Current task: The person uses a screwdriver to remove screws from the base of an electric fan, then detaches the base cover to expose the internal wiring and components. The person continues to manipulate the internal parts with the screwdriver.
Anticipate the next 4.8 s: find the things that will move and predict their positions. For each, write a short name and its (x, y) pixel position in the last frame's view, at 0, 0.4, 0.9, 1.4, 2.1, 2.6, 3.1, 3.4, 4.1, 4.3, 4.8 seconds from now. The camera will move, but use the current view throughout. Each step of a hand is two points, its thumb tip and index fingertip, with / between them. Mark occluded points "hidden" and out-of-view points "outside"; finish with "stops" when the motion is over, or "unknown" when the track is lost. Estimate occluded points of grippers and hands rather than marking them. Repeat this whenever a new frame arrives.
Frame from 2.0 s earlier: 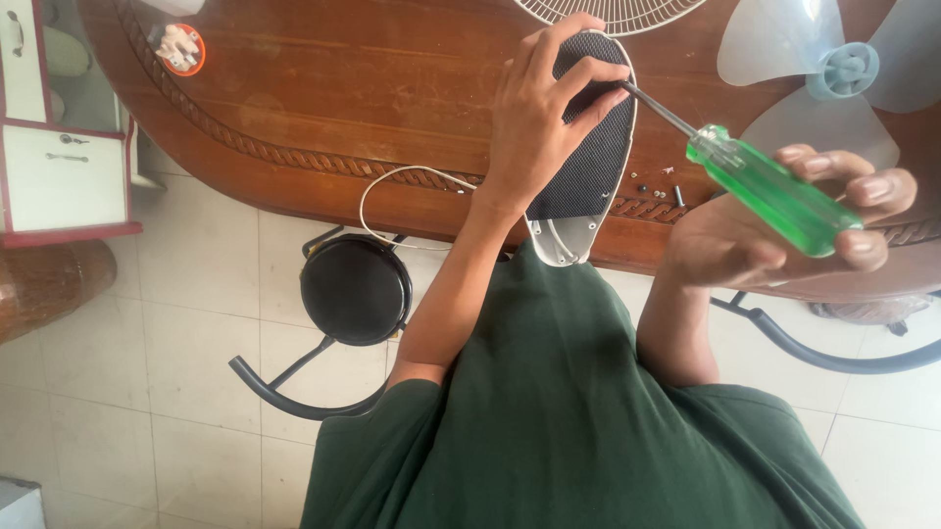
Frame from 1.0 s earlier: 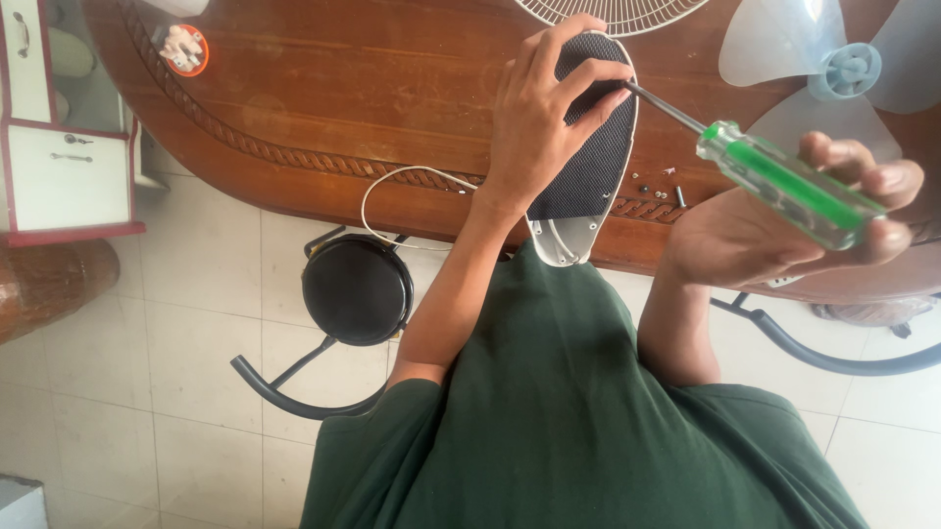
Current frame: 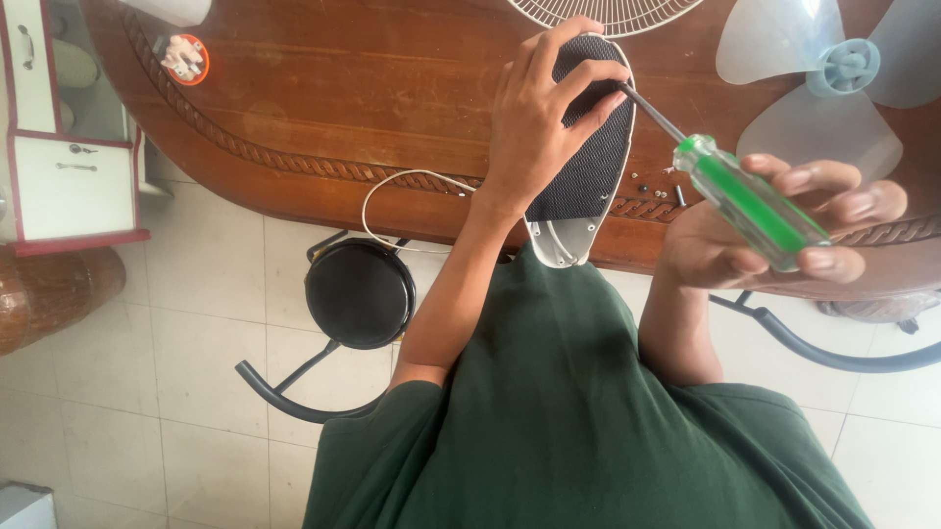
green-handled screwdriver: (722, 176) (728, 173) (733, 168) (734, 167) (725, 169) (741, 165) (740, 167) (781, 182) (700, 242) (655, 238) (626, 232)
white fan body with black base cover: (581, 151) (582, 151) (582, 151) (583, 150) (583, 150) (582, 151) (583, 152) (587, 155) (584, 176) (586, 178) (582, 170)
left hand: (622, 96)/(619, 74) (623, 94)/(621, 71) (622, 95)/(619, 73) (623, 96)/(618, 75) (623, 95)/(616, 75) (624, 95)/(618, 75) (626, 96)/(622, 75) (627, 97)/(623, 79) (626, 116)/(616, 96) stops
right hand: (742, 250)/(794, 237) (778, 255)/(857, 232) (795, 265)/(836, 237) (782, 256)/(854, 238) (750, 258)/(827, 236) (810, 245)/(862, 224) (761, 240)/(843, 228) (860, 252)/(926, 212) (771, 242)/(784, 229) (714, 231)/(721, 230) (677, 215)/(694, 215)

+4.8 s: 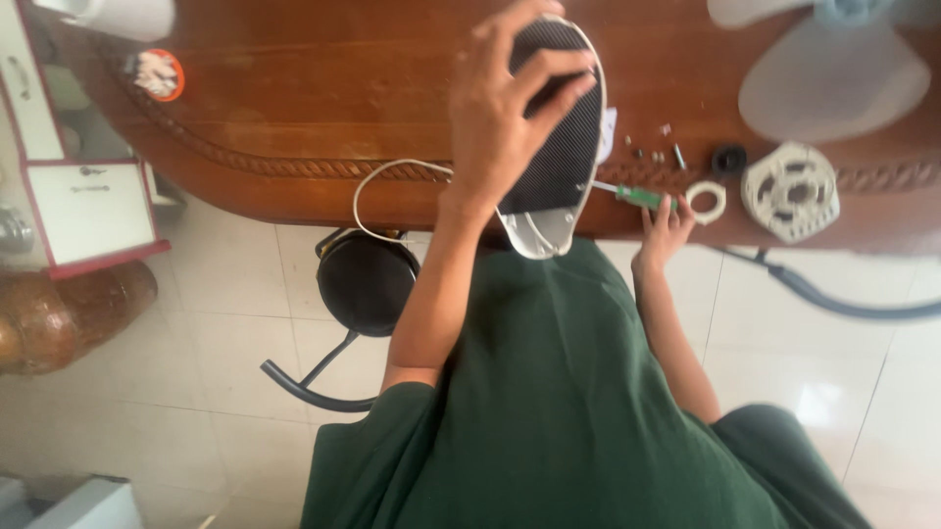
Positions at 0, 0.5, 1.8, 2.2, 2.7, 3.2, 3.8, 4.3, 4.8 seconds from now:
green-handled screwdriver: (623, 193) (585, 210) (656, 206) stops
left hand: (590, 80)/(582, 56) (574, 80)/(562, 52) (585, 80)/(577, 54) (598, 79)/(588, 55) (595, 88)/(587, 58) (584, 92)/(575, 67) (595, 97)/(587, 75) (604, 95)/(590, 86) (585, 90)/(571, 75)
right hand: (676, 168)/(696, 166) (634, 161)/(672, 147) (622, 192)/(678, 166) (642, 158)/(654, 131) (732, 114)/(676, 35) (734, 120)/(702, 37) (594, 102)/(597, 49) (586, 109)/(604, 49) (577, 119)/(599, 50)

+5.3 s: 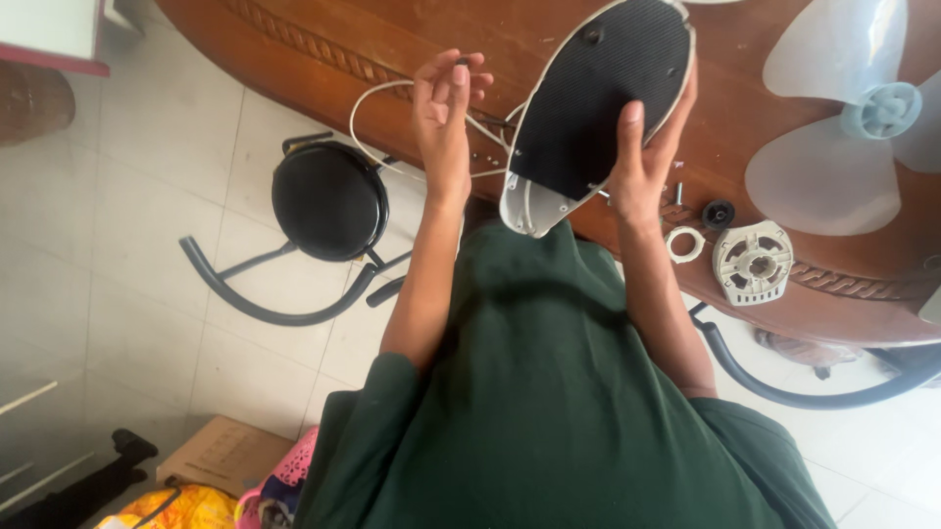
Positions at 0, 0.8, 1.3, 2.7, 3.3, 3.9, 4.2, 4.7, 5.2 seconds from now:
white fan body with black base cover: (593, 110) (605, 128) (607, 138) (623, 170) (627, 166) (624, 159) (626, 155) (617, 140) (603, 152)
small black rubber foot with screw: (463, 62) hidden hidden (468, 82) (475, 80) stops
left hand: (460, 75)/(458, 56) (436, 97)/(448, 90) (442, 90)/(455, 92) (485, 84)/(475, 75) (487, 86)/(474, 71) outside outside (562, 103)/(591, 41) (610, 101)/(626, 56)
right hand: (633, 106)/(684, 57) (645, 125)/(706, 95) (635, 137)/(703, 108) (658, 183)/(717, 162) (660, 177)/(721, 158) (663, 166)/(720, 149) (666, 160)/(728, 141) (660, 152)/(715, 129) (674, 181)/(708, 132)

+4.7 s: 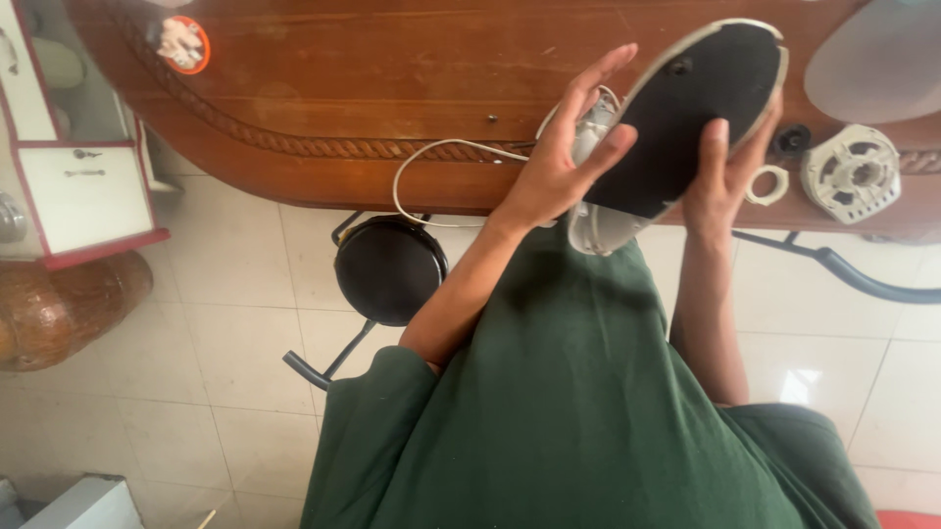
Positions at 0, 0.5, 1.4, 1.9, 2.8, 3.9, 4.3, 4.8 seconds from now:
green-handled screwdriver: hidden (711, 183) (676, 175) (696, 181) (827, 193) (728, 215) (723, 203) (741, 195)
white fan body with black base cover: (675, 134) (671, 153) (663, 155) (678, 145) stops
left hand: (621, 131)/(616, 59) (663, 107)/(659, 59) (641, 110)/(628, 72) (658, 105)/(650, 61) (662, 85)/(664, 58) (670, 92)/(676, 61) stops
right hand: (719, 124)/(764, 79) (749, 147)/(763, 87) (687, 191)/(694, 161) (702, 191)/(717, 160) outside/(901, 288) (735, 353)/(761, 249) (733, 315)/(795, 259) (781, 325)/(796, 248)

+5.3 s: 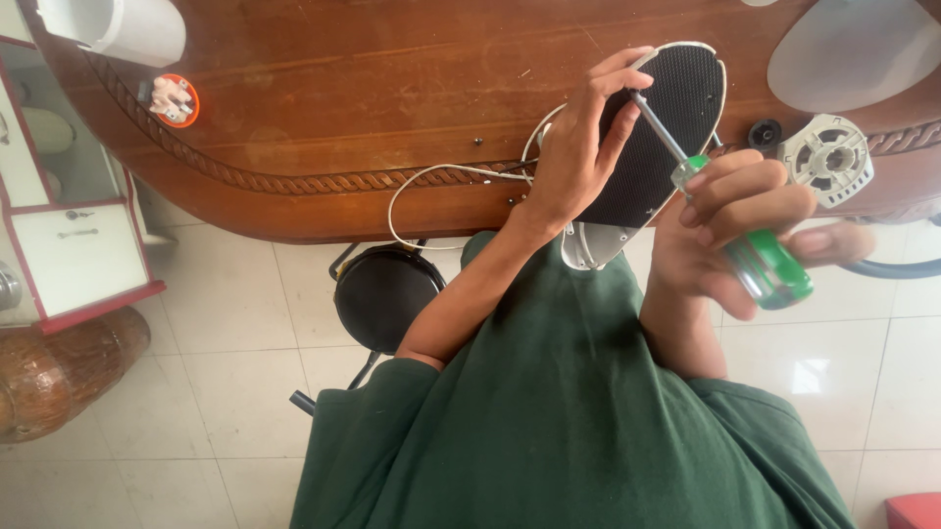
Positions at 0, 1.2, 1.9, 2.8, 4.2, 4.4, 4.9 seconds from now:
green-handled screwdriver: (713, 200) (730, 189) (705, 197) (714, 199) stops
right hand: (736, 323)/(795, 243) (774, 291)/(851, 274) (704, 298)/(777, 276) (731, 311)/(771, 284) (759, 306)/(790, 286) (795, 315)/(793, 278) (723, 294)/(774, 283)

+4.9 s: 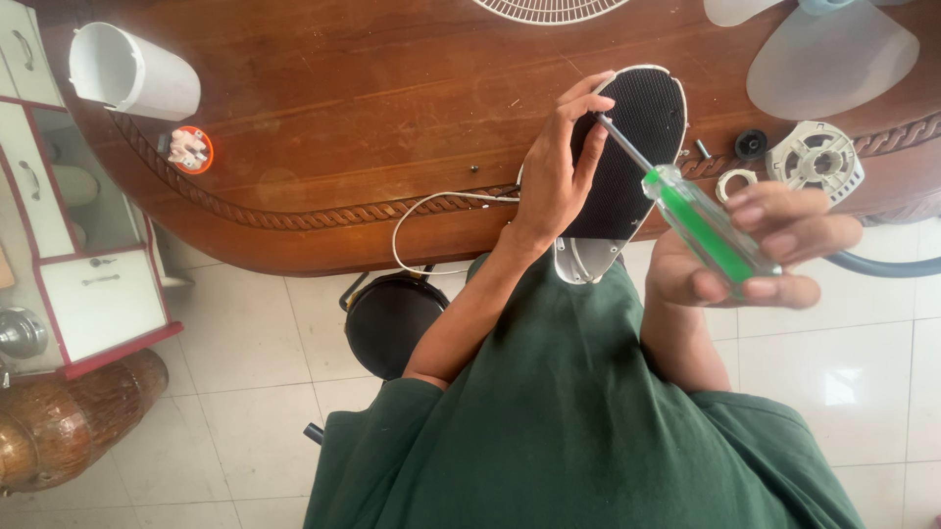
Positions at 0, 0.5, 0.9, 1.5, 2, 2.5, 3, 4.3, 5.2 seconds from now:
right hand: (698, 294)/(744, 280) (753, 297)/(756, 269) (686, 310)/(738, 283) (762, 289)/(768, 269) (699, 302)/(737, 284) (767, 291)/(750, 284) (717, 290)/(768, 268) (734, 303)/(774, 276) (719, 300)/(754, 286)

